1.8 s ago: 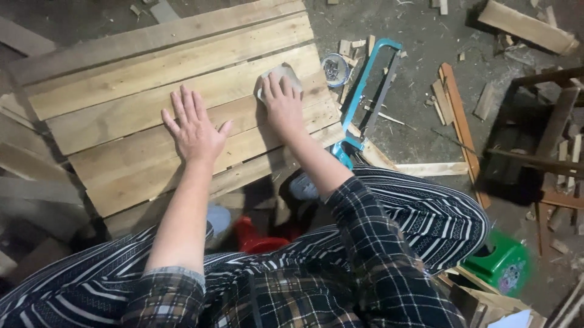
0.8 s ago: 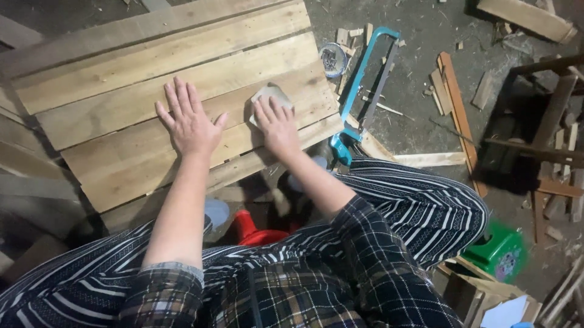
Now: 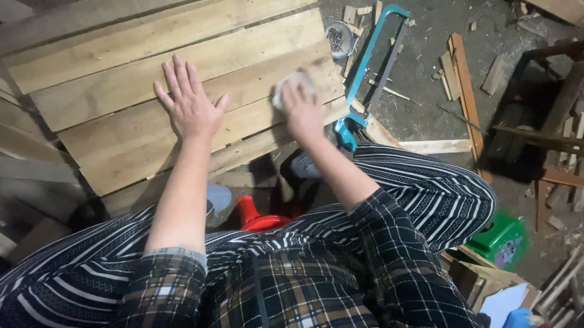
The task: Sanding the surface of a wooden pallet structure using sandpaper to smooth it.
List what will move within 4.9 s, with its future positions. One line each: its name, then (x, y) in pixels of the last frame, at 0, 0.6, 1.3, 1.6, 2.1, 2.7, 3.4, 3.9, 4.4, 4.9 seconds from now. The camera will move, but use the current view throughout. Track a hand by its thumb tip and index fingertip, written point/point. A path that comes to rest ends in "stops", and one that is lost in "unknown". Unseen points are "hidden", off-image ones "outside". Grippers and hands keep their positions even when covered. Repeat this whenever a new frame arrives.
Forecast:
gray piece of sandpaper: (293, 90) (324, 89) (314, 94) (310, 97) (303, 101) (322, 94) (340, 96) (332, 101) (290, 118) (257, 119)
left hand: (227, 94)/(186, 62) (227, 93)/(185, 60) (228, 93)/(186, 62) (228, 93)/(186, 62) (229, 93)/(187, 62) (228, 95)/(188, 64) (226, 94)/(187, 63) (225, 92)/(185, 62) (225, 91)/(185, 61) (203, 89)/(184, 68)
right hand: (288, 108)/(284, 86) (317, 103)/(316, 82) (305, 110)/(308, 89) (302, 113)/(304, 91) (295, 119)/(294, 97) (318, 106)/(316, 85) (327, 109)/(327, 92) (321, 116)/(321, 97) (291, 137)/(284, 115) (255, 137)/(248, 114)

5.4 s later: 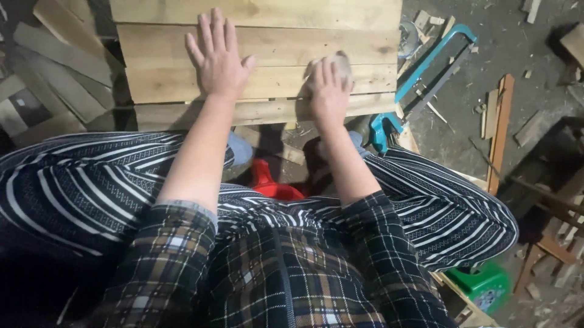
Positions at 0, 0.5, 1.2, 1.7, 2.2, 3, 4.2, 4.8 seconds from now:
gray piece of sandpaper: (329, 70) (324, 68) (306, 36) (320, 51) (357, 67) (374, 35) (305, 4) (307, 18)
right hand: (309, 86)/(313, 64) (309, 84)/(309, 58) (288, 59)/(288, 33) (302, 74)/(304, 51) (342, 85)/(342, 64) (362, 48)/(362, 28) (301, 19)/(295, 4) (300, 40)/(293, 20)

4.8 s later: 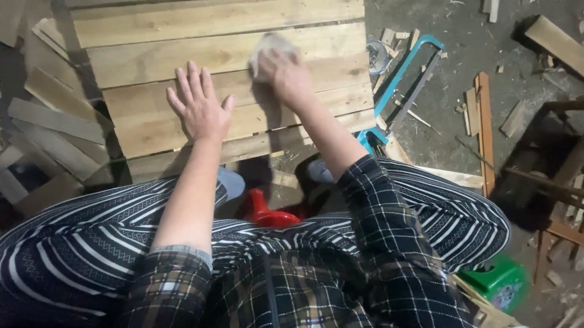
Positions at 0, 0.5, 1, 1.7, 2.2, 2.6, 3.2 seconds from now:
gray piece of sandpaper: (274, 55) (272, 93) (344, 101) (353, 112) (324, 129) (282, 147) (285, 150)
right hand: (271, 74)/(262, 58) (271, 111)/(264, 90) (337, 117)/(333, 97) (349, 126)/(349, 108) (325, 144)/(316, 131) (288, 166)/(279, 146) (292, 168)/(282, 146)

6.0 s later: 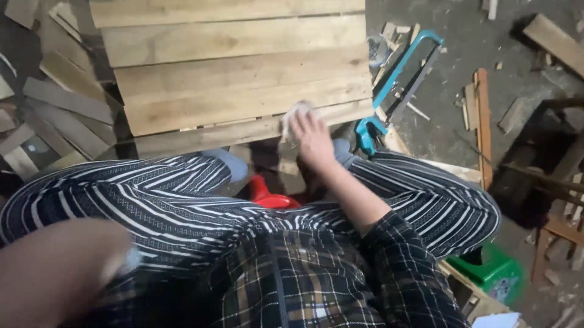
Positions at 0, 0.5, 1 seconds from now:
gray piece of sandpaper: (297, 119) (299, 113) (311, 119)
right hand: (303, 134)/(293, 115) (304, 127)/(298, 105) (311, 139)/(305, 116)

